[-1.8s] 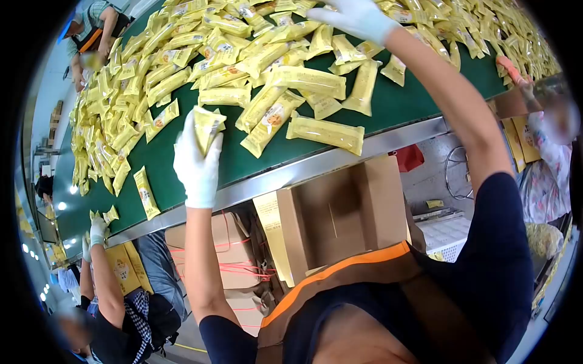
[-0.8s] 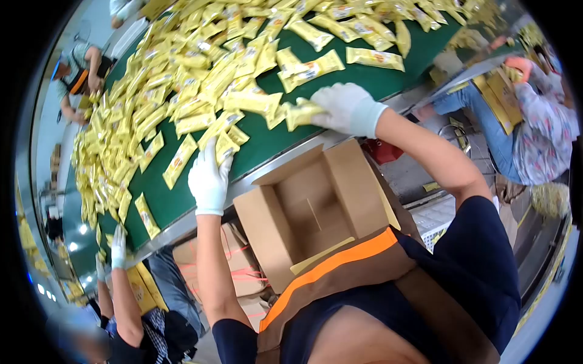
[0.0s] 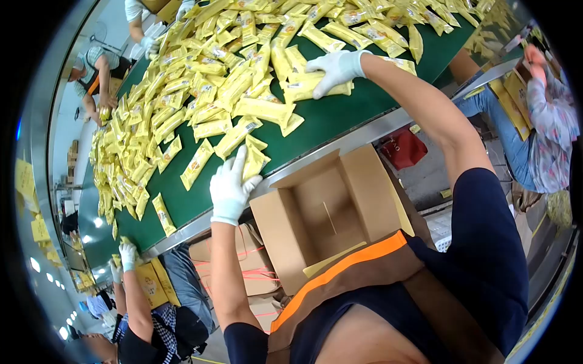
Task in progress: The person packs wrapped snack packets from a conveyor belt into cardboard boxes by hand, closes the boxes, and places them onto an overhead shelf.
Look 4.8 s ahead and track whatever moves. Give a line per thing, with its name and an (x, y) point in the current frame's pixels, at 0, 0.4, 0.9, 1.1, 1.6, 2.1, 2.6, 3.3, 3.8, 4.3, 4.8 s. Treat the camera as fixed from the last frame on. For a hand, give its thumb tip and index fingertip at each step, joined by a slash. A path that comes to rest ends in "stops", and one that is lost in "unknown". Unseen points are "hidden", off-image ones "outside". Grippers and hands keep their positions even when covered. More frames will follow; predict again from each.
bunch of yellow snack packets: (252, 159) (241, 136) (258, 143) (238, 147) (215, 163) (206, 189) (346, 191) (344, 186) stops
bunch of yellow snack packets: (314, 87) (354, 105) (357, 95) (363, 105) (351, 79) (344, 139) (337, 241) (360, 225) stops
bunch of yellow snack packets: hidden hidden hidden hidden hidden hidden hidden hidden (248, 133) (285, 112) (240, 143)
bunch of yellow snack packets: hidden hidden hidden hidden hidden hidden hidden hidden hidden (326, 61) (337, 42)
left hand: (261, 179)/(240, 147) (254, 155)/(232, 122) (264, 168)/(243, 130) (243, 174)/(213, 136) (229, 185)/(195, 157) (223, 210)/(198, 176) (339, 221)/(346, 169) (353, 196)/(361, 184) (271, 151)/(271, 139) (291, 132)/(273, 104) (243, 165)/(225, 133)
right hand: (318, 100)/(311, 75) (364, 126)/(368, 92) (360, 113)/(357, 74) (372, 127)/(359, 89) (359, 102)/(350, 62) (364, 186)/(324, 134) (340, 248)/(326, 233) (253, 131)/(238, 123) (316, 88)/(293, 80) (325, 89)/(325, 65) (320, 46)/(334, 40)

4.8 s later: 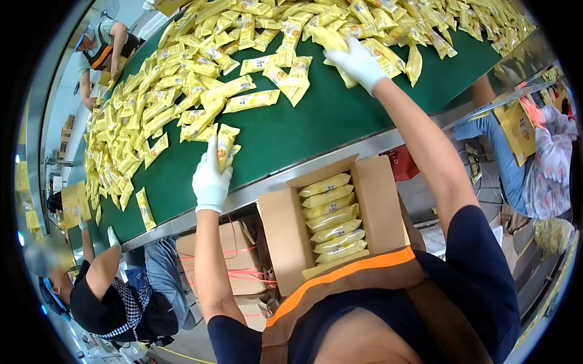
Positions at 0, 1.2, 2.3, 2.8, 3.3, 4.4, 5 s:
bunch of yellow snack packets: (226, 147) (227, 166) (327, 140) (309, 151) (260, 143) (257, 160) (351, 202)
bunch of yellow snack packets: (337, 53) (341, 96) (325, 42) (315, 79) (350, 92) (370, 95) (337, 258)
left hand: (227, 170)/(212, 136) (230, 178)/(207, 154) (314, 155)/(311, 127) (302, 171)/(304, 138) (261, 166)/(231, 125) (266, 187)/(232, 143) (337, 234)/(352, 181)
right hand: (318, 55)/(334, 50) (348, 110)/(347, 82) (310, 41)/(323, 38) (315, 95)/(318, 62) (355, 113)/(354, 77) (376, 144)/(353, 79) (354, 267)/(325, 250)

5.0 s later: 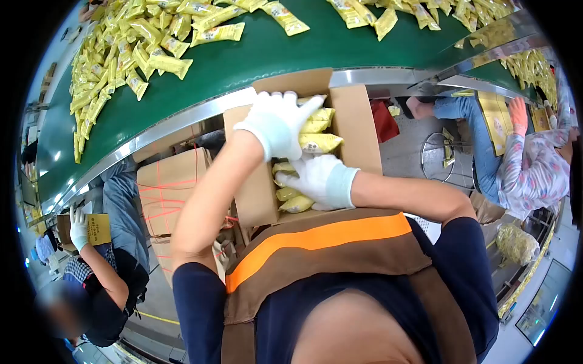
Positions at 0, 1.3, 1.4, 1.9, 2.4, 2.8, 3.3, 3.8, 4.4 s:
bunch of yellow snack packets: (293, 189) (325, 160) (325, 160) (325, 160) (325, 160) (325, 160) (325, 160) (325, 160) hidden
bunch of yellow snack packets: hidden hidden hidden (253, 30) (309, 55) (275, 56) (276, 64) (208, 62) (331, 107)
bunch of yellow snack packets: hidden hidden (347, 8) (357, 21) (323, 33) (357, 38) (351, 30) (366, 42) (307, 165)
left hand: (295, 153)/(318, 99) (323, 48)/(334, 29) (308, 12)/outside (253, 46)/(246, 20) (287, 66)/(299, 42) (272, 68)/(267, 41) (273, 77)/(269, 50) (192, 53)/(209, 46) (322, 117)/(335, 90)
right hand: (311, 200)/(280, 176) (367, 6)/(374, 5) (346, 8)/(363, 3) (354, 31)/(358, 16) (326, 35)/(334, 33) (363, 56)/(368, 39) (361, 50)/(359, 20) (375, 67)/(364, 26) (315, 180)/(305, 148)

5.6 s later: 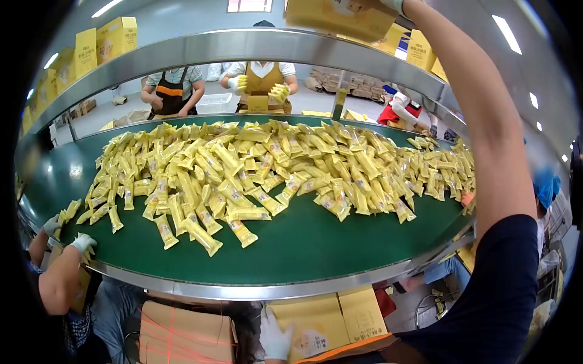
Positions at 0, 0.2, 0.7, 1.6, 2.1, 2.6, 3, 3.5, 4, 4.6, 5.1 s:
yellow cardboard box: (339, 14) (323, 21) hidden hidden hidden hidden hidden hidden hidden hidden hidden
yellow cardboard box: (328, 323) (328, 323) (325, 329) (341, 336) (356, 330) (347, 332) (339, 321) (343, 320) (339, 329) (349, 319) (349, 319)
left hand: (294, 325)/(268, 309) (294, 325)/(267, 309) (280, 314)/(272, 305) (292, 326)/(282, 303) (344, 340)/(356, 329) (356, 312)/(341, 296) (283, 331)/(292, 315) (340, 325)/(335, 299) (322, 341)/(306, 319) (212, 224)/(211, 213) (286, 241)/(279, 226)
right hand: outside (341, 1)/outside (377, 310)/(378, 300) (390, 293)/(393, 292) (375, 305)/(370, 288) (392, 296)/(381, 296) (404, 330)/(389, 314) (354, 363)/(346, 350) (370, 329)/(369, 302) (374, 172)/(374, 172) (347, 223)/(346, 210)

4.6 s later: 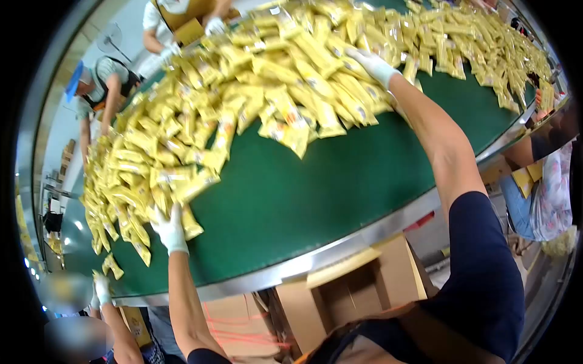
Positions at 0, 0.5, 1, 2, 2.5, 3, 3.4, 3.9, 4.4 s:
bunch of yellow snack packets: hidden (231, 190) (314, 179) (269, 228) (284, 197) (306, 191) (314, 196) (312, 196) (400, 170)
bunch of yellow snack packets: hidden (321, 143) (366, 143) (385, 164) (402, 156) (407, 142) (413, 157) (354, 134) (416, 151)
left hand: (176, 213)/(169, 203) (246, 212)/(230, 194) (290, 205)/(308, 170) (270, 242)/(258, 221) (315, 225)/(280, 183) (324, 223)/(300, 178) (325, 223)/(300, 187) (323, 225)/(288, 183) (396, 200)/(387, 138)
right hand: (352, 52)/(355, 50) (321, 161)/(319, 131) (370, 167)/(369, 128) (394, 171)/(394, 155) (414, 172)/(416, 156) (419, 148)/(416, 135) (422, 176)/(422, 148) (354, 148)/(357, 116) (421, 172)/(423, 135)

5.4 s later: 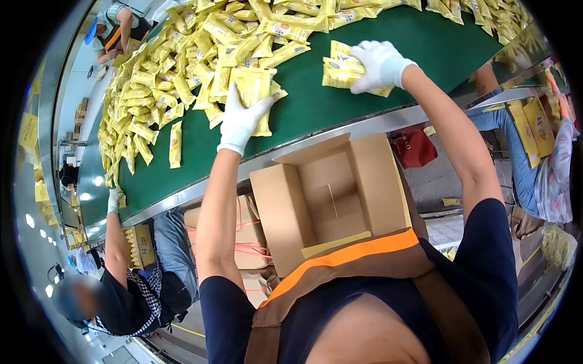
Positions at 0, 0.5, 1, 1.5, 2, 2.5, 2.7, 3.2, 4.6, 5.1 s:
bunch of yellow snack packets: (254, 94) (287, 111) (241, 107) (351, 177) (357, 175) (348, 176) stops
bunch of yellow snack packets: (346, 70) (339, 92) (342, 199) (334, 236) (346, 225) (356, 216) stops
bunch of yellow snack packets: hidden hidden hidden hidden hidden hidden (236, 79) (276, 77) (281, 100) (295, 110)
bunch of yellow snack packets: hidden hidden hidden hidden hidden hidden (264, 52) (360, 58) (384, 15) (390, 44)
left hand: (270, 102)/(233, 83) (293, 139)/(270, 94) (260, 134)/(230, 91) (337, 201)/(355, 160) (347, 187)/(355, 169) (215, 83)/(198, 77) (242, 86)/(227, 73) (274, 101)/(264, 85) (279, 107)/(269, 91) (293, 127)/(282, 100)
right hand: (358, 89)/(357, 57) (353, 109)/(344, 73) (363, 202)/(331, 177) (343, 237)/(326, 227) (355, 229)/(348, 221) (263, 31)/(269, 16) (274, 73)/(269, 48) (373, 72)/(357, 50) (379, 28)/(391, 21) (394, 67)/(392, 36)

